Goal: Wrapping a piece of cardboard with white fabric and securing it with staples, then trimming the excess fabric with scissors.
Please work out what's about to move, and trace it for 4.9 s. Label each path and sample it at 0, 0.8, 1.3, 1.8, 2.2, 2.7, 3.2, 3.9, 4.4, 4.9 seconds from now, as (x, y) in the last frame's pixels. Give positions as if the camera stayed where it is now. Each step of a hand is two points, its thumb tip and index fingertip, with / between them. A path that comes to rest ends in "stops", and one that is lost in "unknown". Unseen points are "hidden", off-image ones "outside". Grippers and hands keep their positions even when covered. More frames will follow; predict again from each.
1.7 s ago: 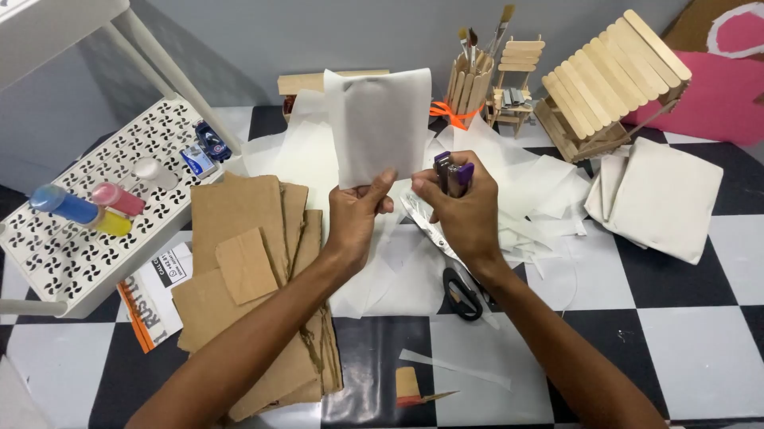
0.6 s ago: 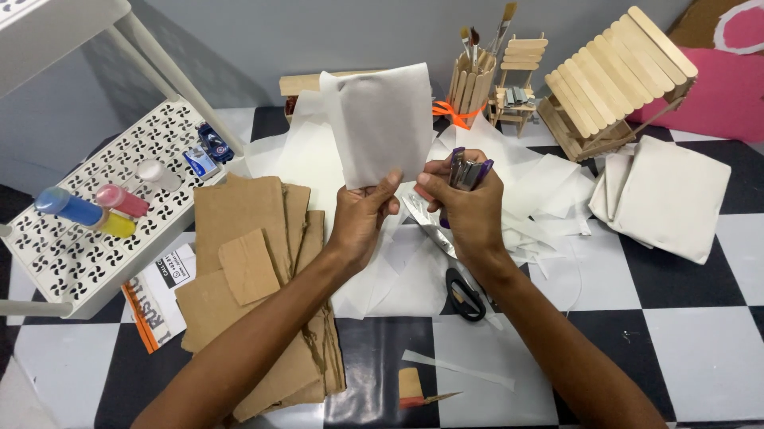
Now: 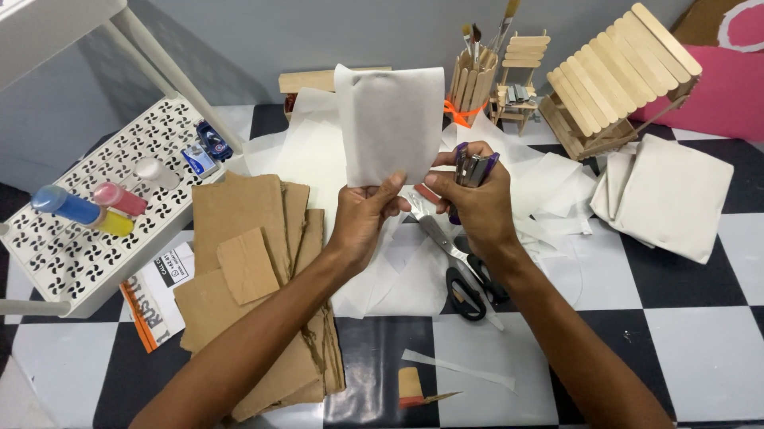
white fabric-wrapped cardboard: (389, 125) (392, 122) (383, 113) (387, 120) (395, 122) (399, 122) (397, 113) (428, 133) (410, 122) (405, 140)
purple stapler: (470, 172) (458, 177) (449, 189) (431, 205) (428, 209) (436, 205) (443, 200) (506, 164) (460, 183) (454, 215)
left hand: (402, 177)/(403, 183) (400, 175)/(394, 188) (394, 164)/(386, 173) (398, 172)/(391, 181) (402, 175)/(393, 182) (407, 172)/(396, 185) (393, 158)/(392, 163) (405, 165)/(416, 165) (394, 163)/(401, 162) (385, 162)/(395, 159)
right hand: (426, 176)/(451, 156) (417, 180)/(436, 168) (414, 173)/(422, 179) (420, 174)/(406, 189) (414, 179)/(407, 197) (421, 176)/(422, 200) (439, 172)/(428, 182) (461, 148)/(491, 132) (435, 195)/(450, 170) (482, 141)/(466, 154)

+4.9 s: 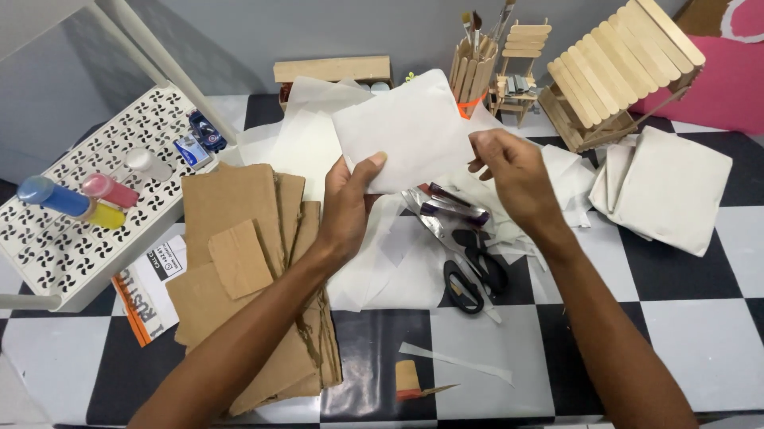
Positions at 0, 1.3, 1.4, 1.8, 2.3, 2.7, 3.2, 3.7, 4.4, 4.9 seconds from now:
white fabric-wrapped cardboard: (403, 132) (403, 133) (407, 132) (402, 119) (397, 118) (392, 113) (388, 110) (379, 124) (375, 138) (368, 138)
left hand: (383, 155)/(393, 152) (400, 170)/(386, 160) (406, 167)/(392, 157) (430, 184)/(419, 177) (426, 186)/(423, 177) (411, 180)/(411, 172) (418, 178)/(415, 174) (420, 171)/(417, 170) (420, 174)/(415, 166) (413, 174)/(403, 167)
right hand: (481, 134)/(465, 147) (440, 187)/(443, 170) (440, 183)/(445, 169) (422, 181)/(427, 174) (432, 166)/(438, 182) (428, 163)/(434, 183) (429, 159)/(432, 176) (423, 168)/(425, 178) (425, 173)/(428, 178) (429, 218)/(437, 189)

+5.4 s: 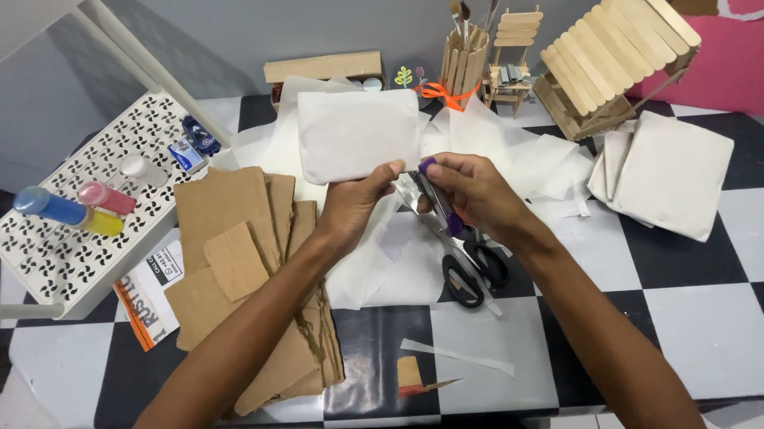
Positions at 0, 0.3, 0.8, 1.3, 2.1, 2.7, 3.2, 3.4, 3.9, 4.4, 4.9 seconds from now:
white fabric-wrapped cardboard: (359, 136) (355, 135) (354, 133) (359, 132) (378, 116) (387, 123) (389, 122) (380, 117) (381, 118) (389, 123) (393, 124)
purple stapler: (441, 197) (434, 193) (432, 190) (431, 190) (457, 172) (451, 173) (457, 171) (439, 189) (417, 195) (424, 192) (424, 193)
left hand: (405, 168)/(395, 163) (405, 166)/(384, 159) (407, 161)/(391, 153) (411, 161)/(404, 153) (385, 149)/(377, 142) (400, 159)/(391, 153) (404, 153)/(392, 149) (396, 149)/(385, 145) (387, 152)/(383, 148) (397, 159)/(390, 153) (403, 157)/(399, 153)
right hand: (428, 166)/(409, 174) (424, 161)/(408, 173) (426, 156)/(409, 174) (422, 159)/(405, 174) (463, 138)/(439, 149) (411, 155)/(434, 141) (418, 155)/(444, 136) (454, 137)/(427, 155) (419, 156)/(403, 169) (423, 150)/(413, 168) (417, 155)/(413, 169)

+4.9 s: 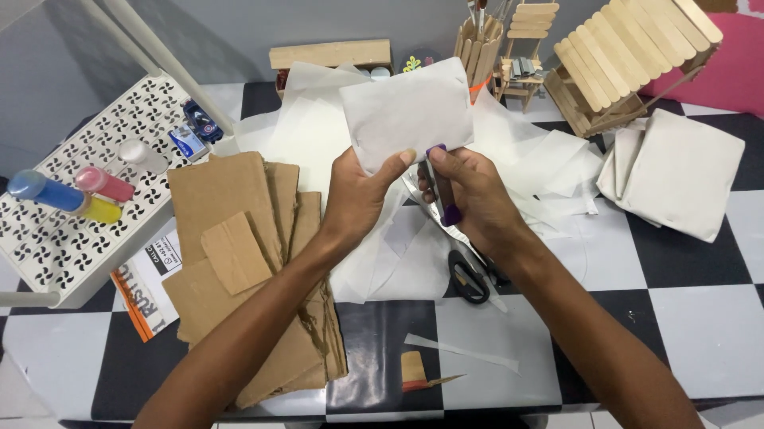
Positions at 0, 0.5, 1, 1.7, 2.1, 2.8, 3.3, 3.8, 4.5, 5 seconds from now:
white fabric-wrapped cardboard: (407, 114) (416, 119) (402, 104) (399, 103) (422, 115) (443, 102) (447, 103) (457, 93) (452, 103) (454, 103)
left hand: (417, 148)/(412, 144) (428, 152)/(421, 153) (402, 138)/(407, 142) (406, 145)/(407, 145) (432, 157)/(432, 155) (425, 161)/(417, 146) (419, 158)/(418, 144) (418, 155)/(412, 146) (422, 165)/(429, 173) (416, 153)/(427, 161)
right hand: (431, 146)/(425, 162) (433, 154)/(431, 167) (440, 144)/(428, 160) (412, 205)/(420, 174) (429, 155)/(427, 158) (442, 143)/(438, 143) (445, 145)/(440, 146) (452, 134)/(446, 138) (451, 140)/(444, 153) (452, 143)/(446, 151)

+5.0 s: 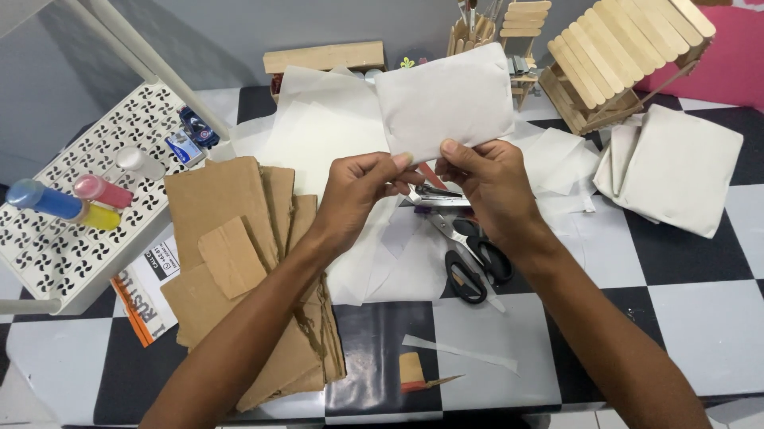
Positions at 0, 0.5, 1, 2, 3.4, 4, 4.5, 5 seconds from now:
white fabric-wrapped cardboard: (445, 104) (437, 118) (451, 135) (402, 96) (414, 90) (413, 92) (438, 106) (415, 90)
left hand: (407, 155)/(419, 163) (403, 158)/(402, 167) (412, 173)/(407, 169) (397, 145)/(394, 139) (393, 146)/(393, 123) (392, 146)/(375, 123) (406, 158)/(396, 128) (393, 150)/(376, 122)
right hand: (445, 144)/(439, 152) (427, 158)/(423, 163) (465, 127)/(458, 104) (409, 168)/(417, 142) (432, 143)/(423, 121) (433, 152)/(429, 126) (434, 151)/(423, 124) (412, 167)/(411, 152)

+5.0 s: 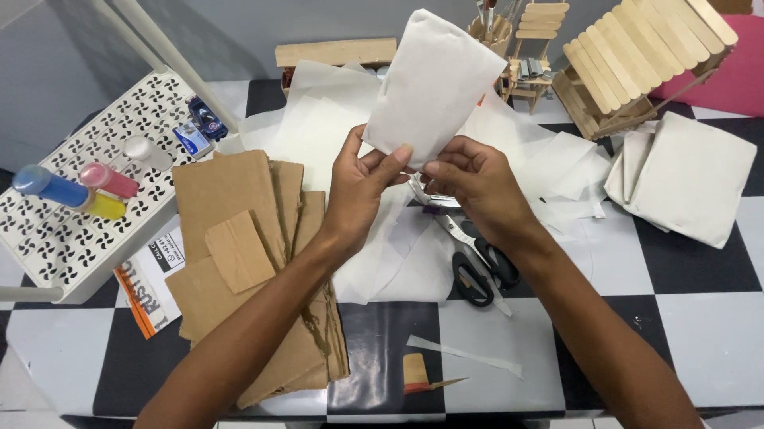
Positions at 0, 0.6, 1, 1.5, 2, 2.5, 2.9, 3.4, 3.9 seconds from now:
white fabric-wrapped cardboard: (432, 89) (451, 104) (452, 110) (449, 102) (444, 105) (435, 103) (445, 114) (450, 119) (452, 124)
left hand: (409, 149)/(390, 120) (422, 161)/(417, 142) (424, 164)/(417, 145) (421, 155)/(408, 126) (419, 156)/(405, 124) (411, 153)/(396, 123) (418, 161)/(407, 129) (421, 164)/(413, 135) (422, 167)/(416, 136)
right hand: (426, 167)/(425, 152) (427, 173)/(430, 155) (433, 181)/(428, 156) (428, 174)/(424, 162) (419, 178)/(418, 172) (433, 204)/(441, 180) (447, 179)/(437, 177) (436, 182)/(432, 181) (436, 185)/(435, 186)

